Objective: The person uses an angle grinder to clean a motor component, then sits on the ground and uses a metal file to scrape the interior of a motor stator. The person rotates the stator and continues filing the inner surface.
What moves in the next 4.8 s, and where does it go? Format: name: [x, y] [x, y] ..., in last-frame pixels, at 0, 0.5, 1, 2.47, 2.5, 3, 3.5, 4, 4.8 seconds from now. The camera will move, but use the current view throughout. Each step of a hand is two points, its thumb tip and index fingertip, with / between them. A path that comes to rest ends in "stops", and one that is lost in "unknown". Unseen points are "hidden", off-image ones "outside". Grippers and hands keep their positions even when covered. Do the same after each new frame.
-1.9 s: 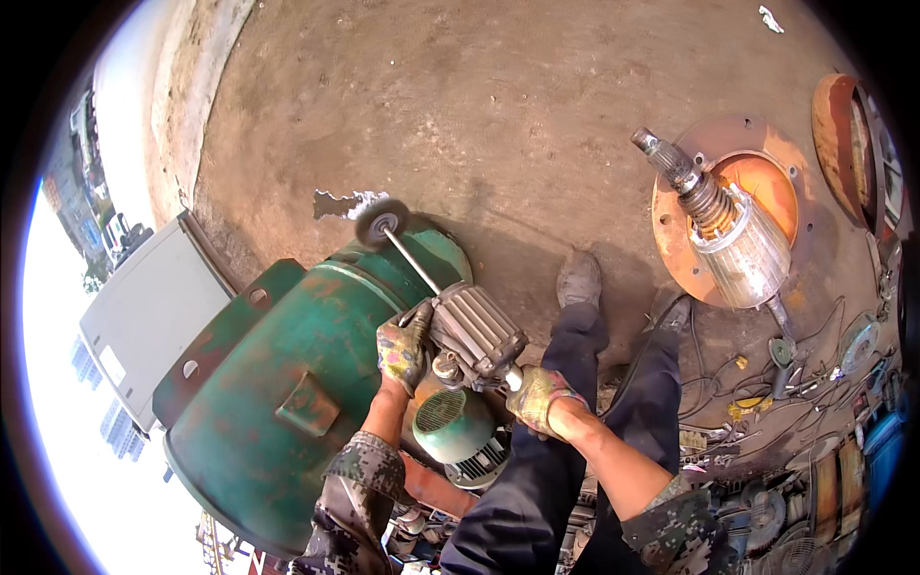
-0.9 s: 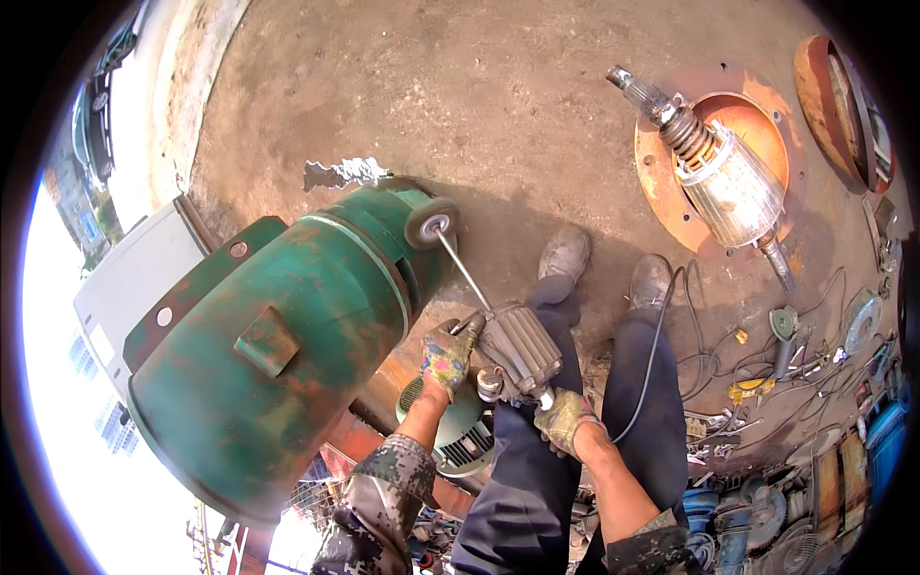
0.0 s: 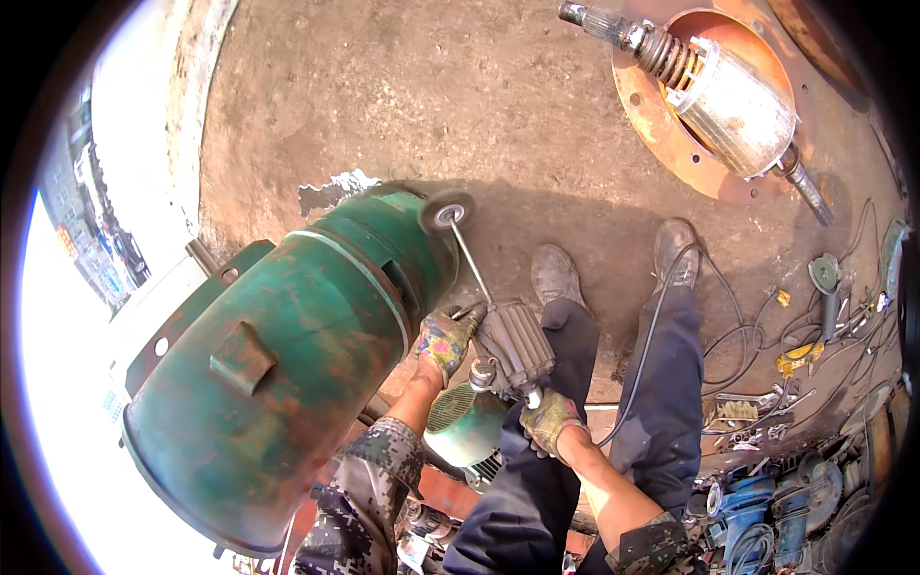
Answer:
corded grinder with wire wheel on a long shaft: [513, 344] [481, 310] [491, 371] [506, 250] [507, 251] [406, 199] [542, 217] [407, 208] [419, 222]
left hand: [479, 309]/[467, 313] [451, 266]/[448, 270] [476, 331]/[463, 332] [453, 229]/[452, 241] [458, 228]/[458, 241] [363, 193]/[372, 213] [475, 207]/[477, 240] [367, 206]/[375, 220] [380, 201]/[395, 215]
right hand: [523, 415]/[527, 416] [478, 384]/[493, 383] [469, 442]/[473, 440] [546, 338]/[562, 330] [553, 337]/[569, 329] [451, 257]/[468, 251] [628, 293]/[630, 282] [444, 272]/[464, 266] [427, 308]/[464, 307]

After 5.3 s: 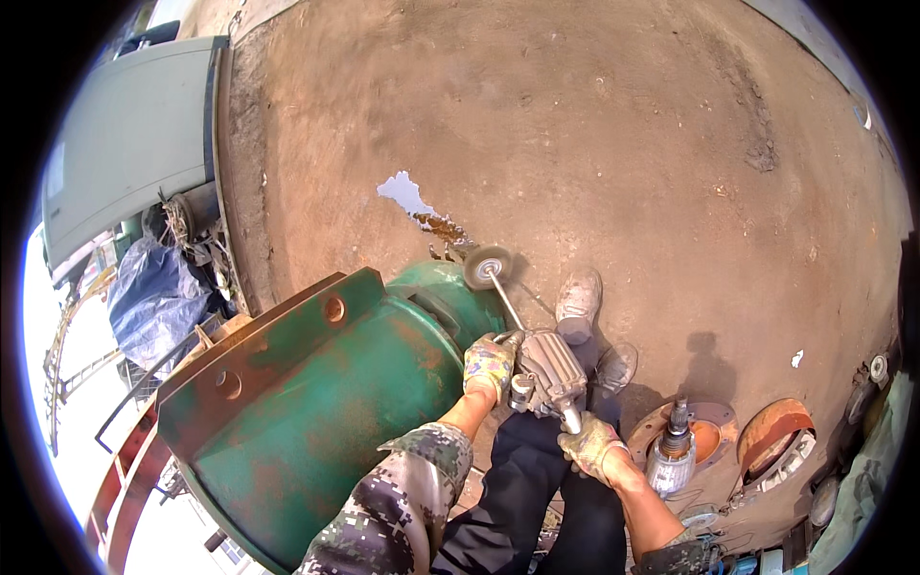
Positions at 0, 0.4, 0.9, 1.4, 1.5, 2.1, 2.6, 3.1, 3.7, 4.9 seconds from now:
corded grinder with wire wheel on a long shaft: [551, 368] [514, 321] [580, 373] [527, 339] [550, 354] [542, 370] [556, 434] [523, 439] [472, 438] [437, 409]
left hand: [520, 335]/[508, 341] [479, 299]/[470, 310] [538, 342]/[524, 360] [485, 324]/[476, 335] [505, 335]/[495, 347] [508, 344]/[493, 346] [534, 408]/[516, 400] [513, 416]/[501, 402] [482, 418]/[473, 406] [451, 401]/[446, 387]
right hand: [560, 438]/[568, 437] [545, 389]/[554, 391] [602, 438]/[610, 444] [584, 393]/[585, 393] [612, 395]/[605, 397] [570, 437]/[577, 433] [554, 495]/[561, 488] [508, 482]/[511, 478] [449, 464]/[449, 463] [397, 436]/[396, 428]

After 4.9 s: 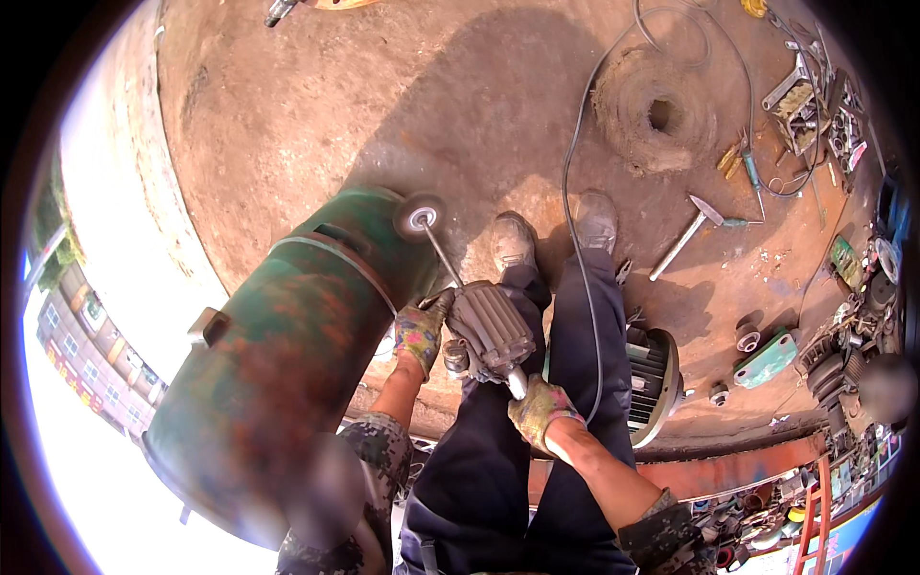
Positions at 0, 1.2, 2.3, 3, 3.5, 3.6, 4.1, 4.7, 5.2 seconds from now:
corded grinder with wire wheel on a long shaft: [490, 326] [468, 296] [508, 370] [623, 138] [610, 58] [589, 58] [592, 36] [645, 87] hidden
left hand: [454, 296]/[446, 297] [432, 258]/[423, 260] [463, 348]/[462, 350] [579, 180]/[561, 228] [612, 77]/[598, 94] [599, 81]/[586, 98] [621, 67]/[598, 73] [651, 157]/[626, 139] unknown
right hand: [528, 416]/[525, 410] [443, 382]/[454, 381] [539, 444]/[545, 430] [725, 263]/[723, 243] [762, 38]/[765, 42] [755, 30]/[758, 39] [751, 43]/[759, 43] [720, 124]/[701, 113] [807, 380]/[800, 344]

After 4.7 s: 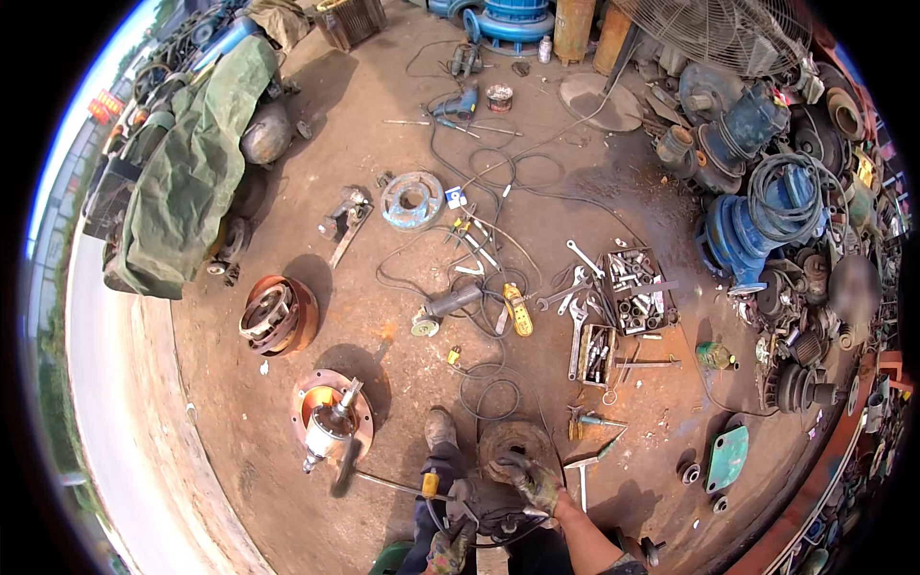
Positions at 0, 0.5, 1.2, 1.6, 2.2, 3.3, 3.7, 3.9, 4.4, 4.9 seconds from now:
corded grinder with wire wheel on a long shaft: [463, 506] [343, 551] [327, 499] [294, 427] hidden [349, 52] [388, 56] [409, 62] [431, 68] [422, 60]
left hand: [469, 532]/[466, 524] [271, 561]/[305, 566] [276, 504]/[300, 505] [243, 372]/[264, 378] [236, 185]/[248, 191] [341, 43]/[339, 49] [382, 48]/[378, 51] [404, 54]/[401, 55] [425, 47]/[421, 50] [409, 42]/[404, 45]
right hand: [506, 482]/[506, 471] [577, 550]/[570, 539] [828, 418]/[831, 396] [642, 227]/[652, 233] [445, 167]/[455, 168] [318, 180]/[321, 190] [324, 128]/[325, 134] [364, 118]/[367, 123] [307, 124]/[308, 130] [251, 127]/[253, 135]

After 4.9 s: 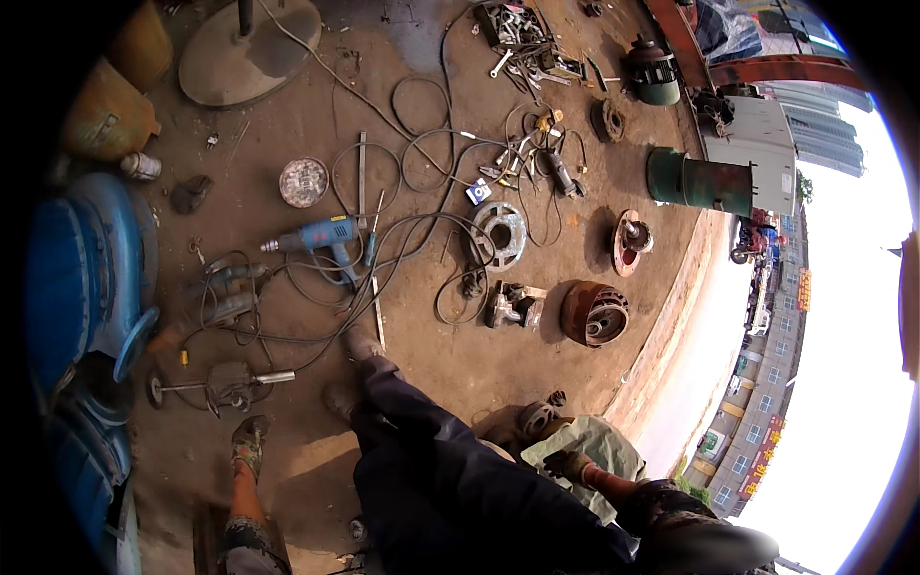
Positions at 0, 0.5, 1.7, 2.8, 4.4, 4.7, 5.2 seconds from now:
cordless impact wrench: [515, 305] [515, 305] [507, 325] [475, 231] stops
flat metal file: hidden hidden hidden hidden [617, 243] [652, 208] [676, 290]
left hand: [225, 448]/[234, 450] [292, 466]/[301, 467] [519, 322]/[508, 325] [488, 230]/[465, 237] [582, 210]/[570, 194] [500, 426]/[490, 420] [536, 478]/[524, 469]
right hand: [548, 468]/[542, 461] [604, 491]/[602, 480] [551, 130]/[549, 128] [543, 142]/[546, 138] [626, 251]/[617, 242] [665, 230]/[654, 210] [692, 284]/[672, 267]

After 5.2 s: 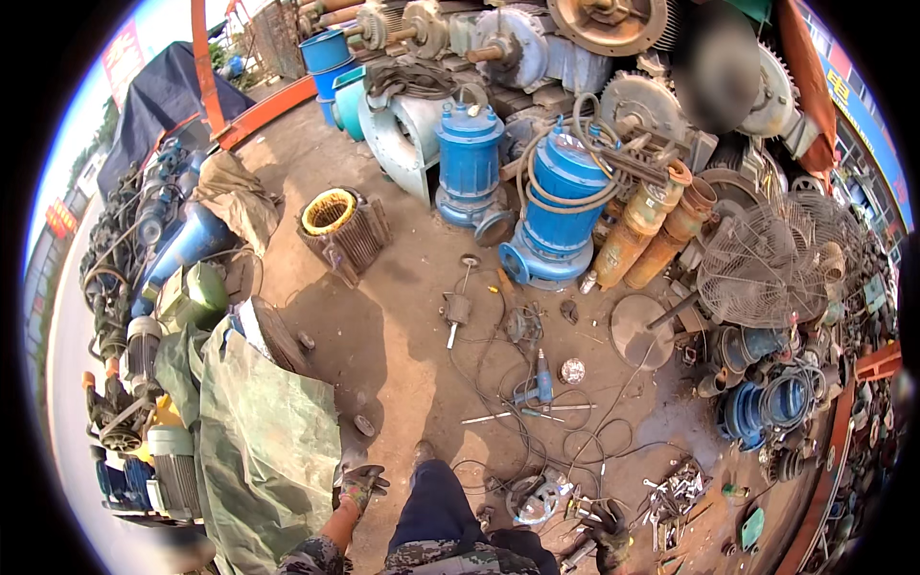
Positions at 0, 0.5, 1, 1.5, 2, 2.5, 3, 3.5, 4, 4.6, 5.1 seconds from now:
flat metal file: [586, 515] [450, 392] [334, 284] [318, 240] [347, 213] [416, 200] [408, 203] [401, 197] [387, 190] [374, 219] [368, 217]
left hand: [380, 470]/[385, 467] [458, 417]/[469, 403] [337, 271]/[355, 270] [289, 240]/[310, 239] [327, 219]/[340, 223] [325, 270]/[333, 276] [331, 266]/[333, 268] [333, 254]/[334, 258] [344, 258]/[333, 255] [346, 257]/[336, 258] [364, 238]/[355, 229]
right hand: [596, 520]/[602, 502] [439, 387]/[445, 380] [353, 291]/[357, 279] [327, 236]/[326, 235] [351, 212]/[356, 208] [414, 203]/[419, 204] [405, 209]/[411, 208] [401, 203]/[402, 203] [385, 195]/[388, 196] [384, 217]/[375, 215] [377, 209]/[370, 211]

